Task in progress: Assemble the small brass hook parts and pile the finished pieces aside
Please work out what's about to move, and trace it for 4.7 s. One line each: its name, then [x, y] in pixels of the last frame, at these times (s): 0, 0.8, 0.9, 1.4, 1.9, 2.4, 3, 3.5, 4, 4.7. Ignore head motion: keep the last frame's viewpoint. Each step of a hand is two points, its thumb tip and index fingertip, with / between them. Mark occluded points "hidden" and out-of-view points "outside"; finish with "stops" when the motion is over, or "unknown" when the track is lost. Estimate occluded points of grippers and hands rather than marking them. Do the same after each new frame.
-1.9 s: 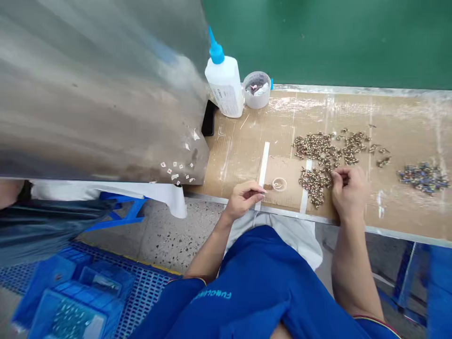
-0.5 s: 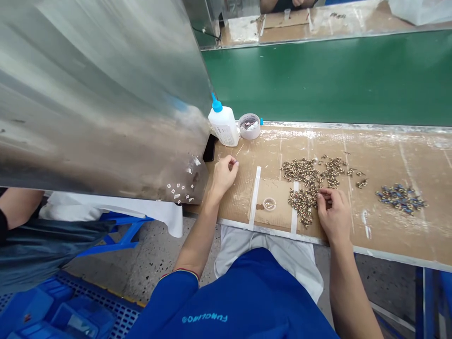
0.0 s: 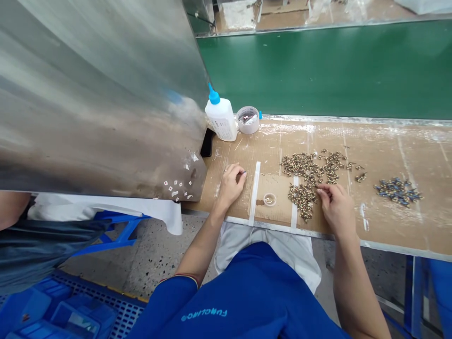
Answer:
small brass hook: hidden [322, 188] [323, 188] [324, 191] [325, 191] [311, 160] [282, 154] [275, 160] [274, 163] [271, 165]
small bluish insert: hidden [255, 195] [256, 194] [259, 182] [262, 170] [265, 159] [272, 165] stops
left hand: [243, 173]/[244, 176] [253, 194]/[254, 197] [254, 194]/[255, 198] [227, 155]/[228, 157] [227, 143]/[229, 146] [263, 161]/[262, 164] [272, 165]/[271, 168] [273, 165]/[271, 170] stops
right hand: [320, 189]/[317, 189] [323, 187]/[319, 187] [325, 187]/[320, 186] [325, 190]/[323, 188] [326, 191]/[325, 190] [309, 159]/[314, 162] [282, 155]/[280, 153] [273, 161]/[275, 162] [270, 164]/[273, 166] [268, 165]/[272, 168]

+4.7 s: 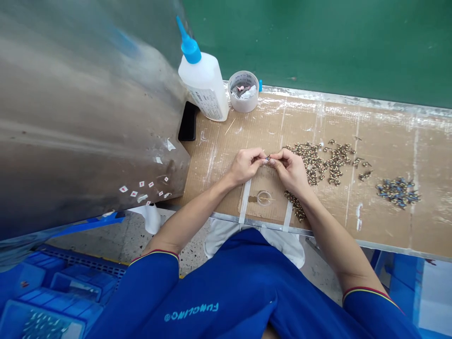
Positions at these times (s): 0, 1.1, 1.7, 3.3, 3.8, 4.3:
right hand: [265, 160]/[269, 162] [263, 161]/[269, 165] [269, 161]/[269, 165] [389, 201]/[379, 196] [389, 205]/[377, 199] [388, 208]/[378, 202]

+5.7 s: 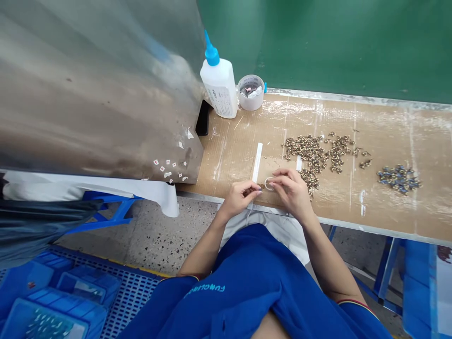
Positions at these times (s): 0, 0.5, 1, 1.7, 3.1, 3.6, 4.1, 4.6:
small brass hook: hidden hidden hidden hidden hidden [333, 169] [335, 181] [275, 197]
small bluish insert: [261, 191] [260, 191] [264, 193] [265, 194] [263, 194] [265, 194] [265, 195] [269, 200]
left hand: [261, 191]/[260, 193] [261, 192]/[259, 195] [265, 194]/[263, 197] [266, 194]/[264, 198] [264, 193]/[264, 196] [264, 193]/[264, 196] [265, 195]/[262, 199] [270, 199]/[263, 203]
right hand: [272, 181]/[267, 184] [274, 179]/[269, 184] [288, 181]/[283, 184] [277, 188]/[272, 190] [301, 177]/[300, 167] [336, 170]/[338, 171] [335, 180]/[333, 181] [276, 198]/[274, 197]

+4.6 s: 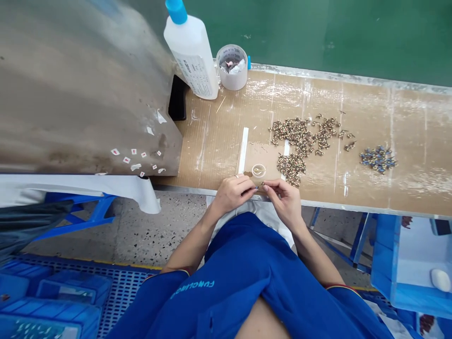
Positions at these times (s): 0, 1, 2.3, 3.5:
right hand: [264, 186]/[261, 185] [255, 191]/[257, 195] [254, 188]/[258, 193] [255, 187]/[255, 192]

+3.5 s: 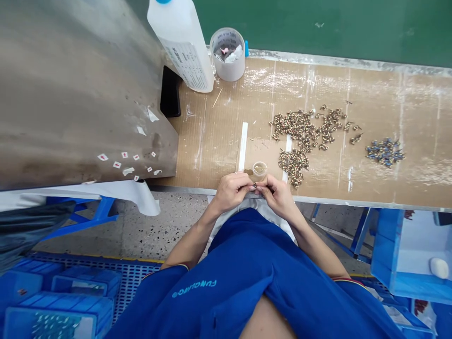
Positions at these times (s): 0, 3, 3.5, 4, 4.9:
right hand: [256, 186]/[256, 190] [389, 154]/[377, 159] [383, 154]/[377, 159] [380, 156]/[380, 161] [387, 158]/[386, 163]

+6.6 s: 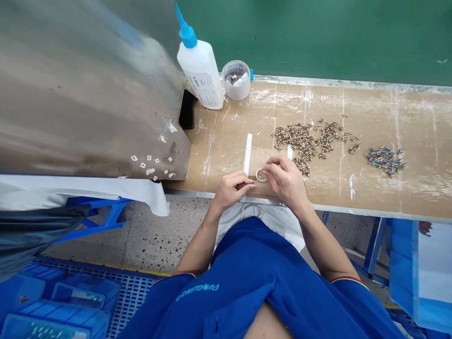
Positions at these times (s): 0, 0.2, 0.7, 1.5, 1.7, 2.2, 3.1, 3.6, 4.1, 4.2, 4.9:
small brass hook: hidden hidden hidden hidden hidden hidden hidden [295, 145] [298, 156] [296, 161] [276, 183]
right hand: [266, 170]/[262, 175] [266, 173]/[261, 178] [273, 171]/[270, 177] [269, 179]/[267, 183] [268, 180]/[265, 184] [268, 182]/[265, 186] [300, 149]/[294, 149] [296, 145]/[294, 149] [298, 156]/[298, 158] [296, 162]/[297, 164] [278, 183]/[276, 181]

